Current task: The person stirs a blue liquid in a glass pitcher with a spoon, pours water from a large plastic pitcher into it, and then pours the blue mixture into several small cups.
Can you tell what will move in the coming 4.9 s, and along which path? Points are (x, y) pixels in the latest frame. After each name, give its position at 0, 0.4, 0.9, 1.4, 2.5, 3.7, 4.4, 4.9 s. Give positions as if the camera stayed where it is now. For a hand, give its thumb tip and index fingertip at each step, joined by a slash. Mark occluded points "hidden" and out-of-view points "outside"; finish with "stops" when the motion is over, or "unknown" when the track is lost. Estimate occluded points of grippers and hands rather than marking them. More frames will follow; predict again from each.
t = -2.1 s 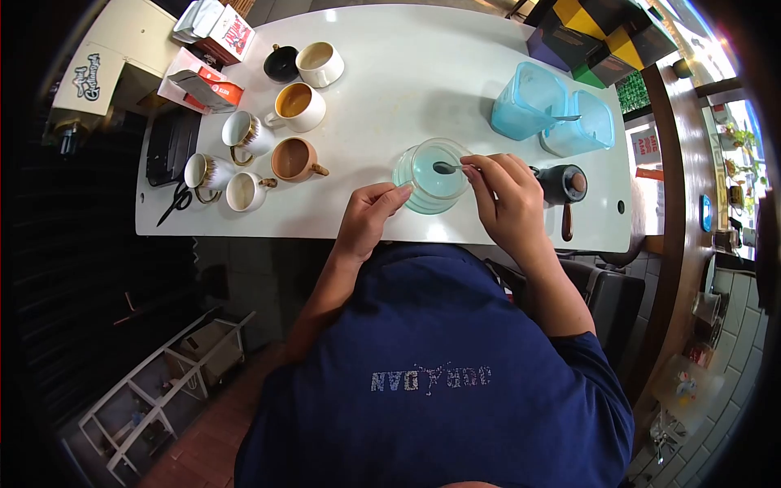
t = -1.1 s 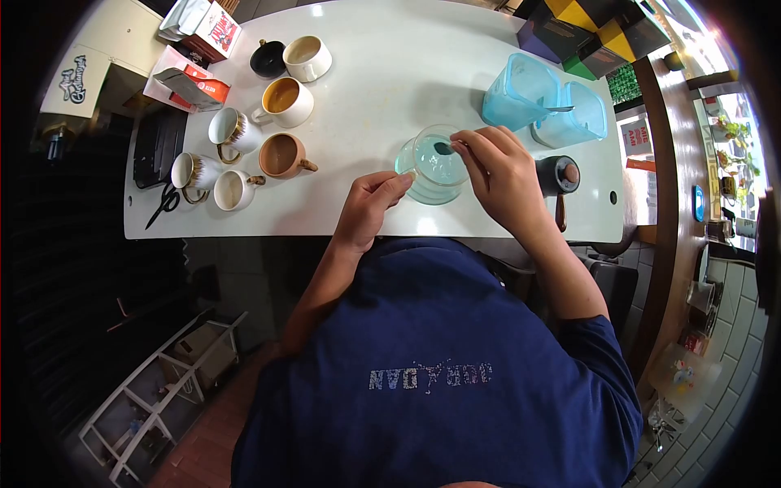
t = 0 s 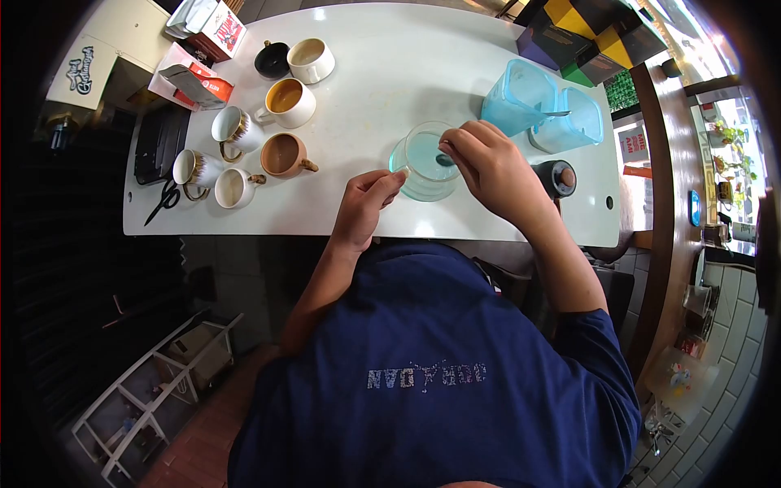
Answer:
clear glass pitcher: (427, 161) (425, 160) (423, 158) (426, 150) (488, 163) hidden (461, 150) (440, 113)
long metal spoon: (445, 156) (435, 166) (421, 167) (507, 135) (597, 224) (570, 209) (578, 207) (578, 207)
left hand: (401, 170)/(393, 193) (398, 168)/(389, 193) (396, 165)/(388, 190) (395, 158)/(382, 185) (453, 159)/(431, 178) unknown
right hand: (444, 150)/(451, 143) (437, 155)/(441, 148) (428, 156)/(432, 146) (557, 179)/(560, 164) (608, 250)/(604, 243) (571, 224)/(572, 225) (468, 183)/(494, 120) (440, 153)/(462, 84)

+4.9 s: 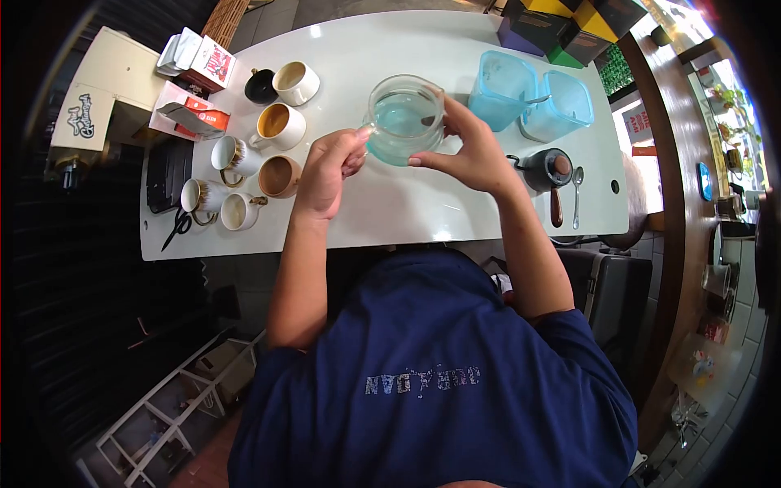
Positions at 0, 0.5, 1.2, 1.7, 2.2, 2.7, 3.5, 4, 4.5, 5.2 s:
clear glass pitcher: (405, 120) (395, 104) (375, 97) (373, 94) (367, 97) (371, 92) (371, 96) (364, 108) (382, 147) (392, 154)
left hand: (359, 126)/(346, 153) (351, 114)/(337, 147) (328, 109)/(319, 145) (325, 112)/(320, 142) unknown
right hand: (412, 158)/(427, 87) (411, 145)/(422, 72) (397, 132)/(406, 64) (392, 131)/(398, 65) stops

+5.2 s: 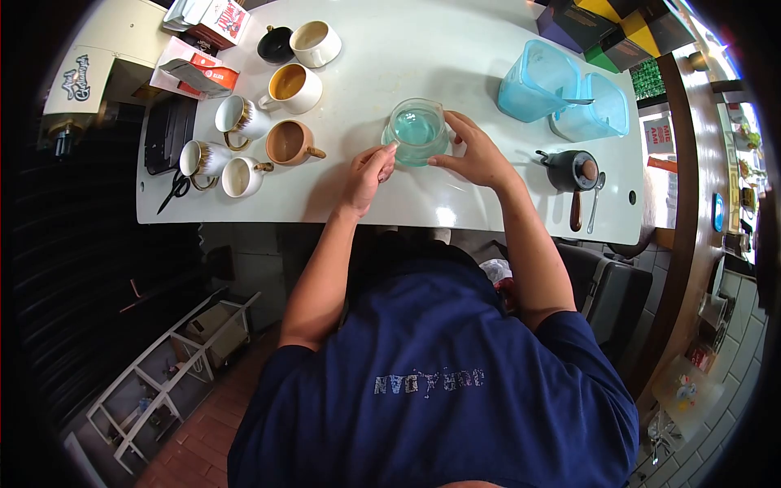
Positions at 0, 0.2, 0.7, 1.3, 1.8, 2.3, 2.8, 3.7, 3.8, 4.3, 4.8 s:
clear glass pitcher: (416, 132) (415, 131) (417, 131) (417, 127) (414, 126) (414, 126) (411, 126) (421, 129) (421, 127) (428, 124) (428, 116)
left hand: (390, 144)/(382, 166) (391, 142)/(382, 166) (396, 143)/(392, 168) (354, 162)/(362, 171) (319, 153)/(323, 150) (315, 152)/(324, 146) (304, 163)/(320, 167) (301, 164)/(314, 167) (300, 164)/(312, 165) (287, 176)/(300, 183) (274, 182)/(288, 196)
right hand: (432, 159)/(439, 107) (433, 158)/(439, 107) (434, 156)/(439, 105) (441, 145)/(446, 101) (446, 168)/(446, 149) (410, 186)/(405, 159) (394, 177)/(392, 157) (432, 162)/(426, 161) (436, 161)/(430, 159) (451, 135)/(450, 151) (453, 105)/(473, 135)

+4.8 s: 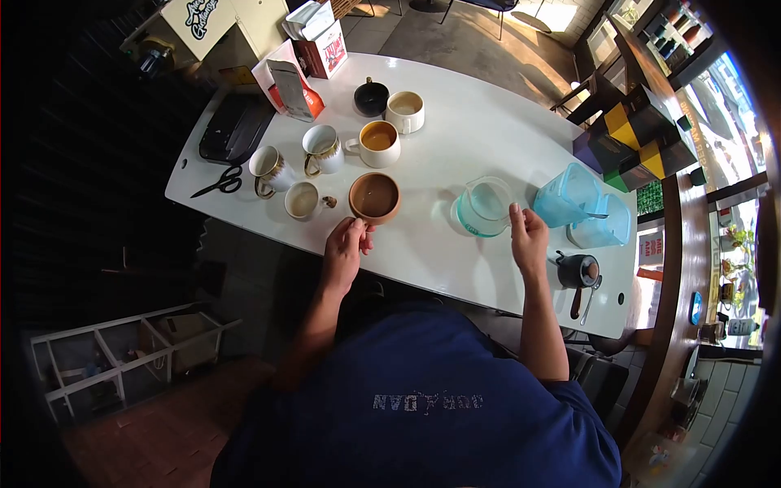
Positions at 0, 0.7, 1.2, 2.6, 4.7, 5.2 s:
brown ceramic mug: (373, 198) (399, 203) (411, 210) (421, 207) (425, 212) (429, 211)
left hand: (355, 217)/(361, 234) (374, 214)/(378, 232) (387, 219)/(390, 238) (404, 216)/(406, 234) (407, 223)/(413, 240) (411, 222)/(416, 232)
right hand: (511, 203)/(517, 229) (502, 174)/(552, 195) (477, 182)/(530, 192) unknown

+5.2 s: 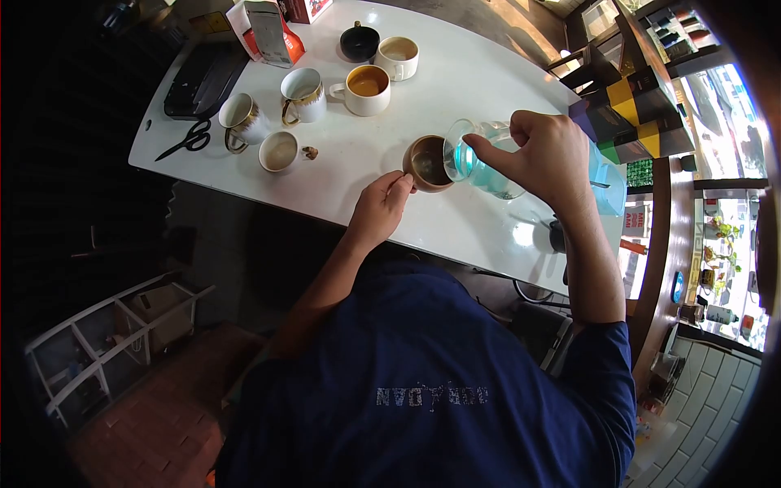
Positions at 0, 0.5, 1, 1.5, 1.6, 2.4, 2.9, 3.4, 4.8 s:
clear glass pitcher: (486, 157) (487, 157) (486, 157) (488, 158) (489, 158) (491, 159) (490, 161) hidden (424, 142)
brown ceramic mug: (431, 163) (434, 165) (431, 165) (432, 165) (432, 165) (434, 167) (433, 168) (430, 168) (358, 150)

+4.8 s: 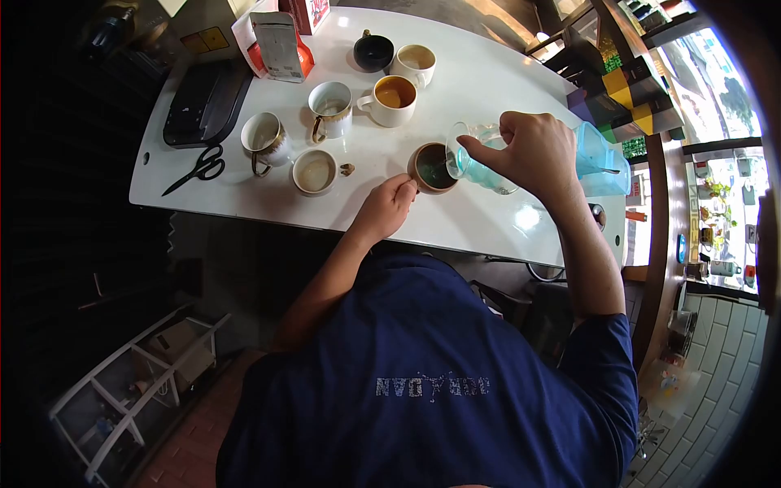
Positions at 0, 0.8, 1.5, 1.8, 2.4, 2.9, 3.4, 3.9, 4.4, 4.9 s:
clear glass pitcher: (486, 156) (509, 156) (558, 172) (548, 161) (532, 150) (539, 136) (527, 110) (512, 105) stops
brown ceramic mug: (434, 168) (430, 158) (470, 136) (468, 139) (468, 139) (468, 139) (468, 139) (468, 139) hidden hidden
small white cup with gold handle: (315, 172) (315, 172) (315, 172) (315, 172) (316, 172) (317, 184) (400, 151) (441, 132) (449, 135) (454, 136)
left hand: (407, 180)/(407, 197) (402, 175)/(407, 190) (423, 152)/(426, 167) (409, 158)/(401, 163) (354, 161)/(352, 160) (324, 203)/(339, 205) (369, 170)/(386, 182) (412, 137)/(421, 164) (420, 139)/(428, 164) (425, 141)/(432, 167)
right hand: (468, 142)/(516, 147) (524, 134)/(559, 167) (576, 157)/(597, 186) (566, 144)/(591, 172) (549, 131)/(578, 153) (562, 111)/(582, 138) (544, 73)/(575, 103) (506, 79)/(550, 87) (493, 89)/(542, 93) (495, 91)/(532, 89)

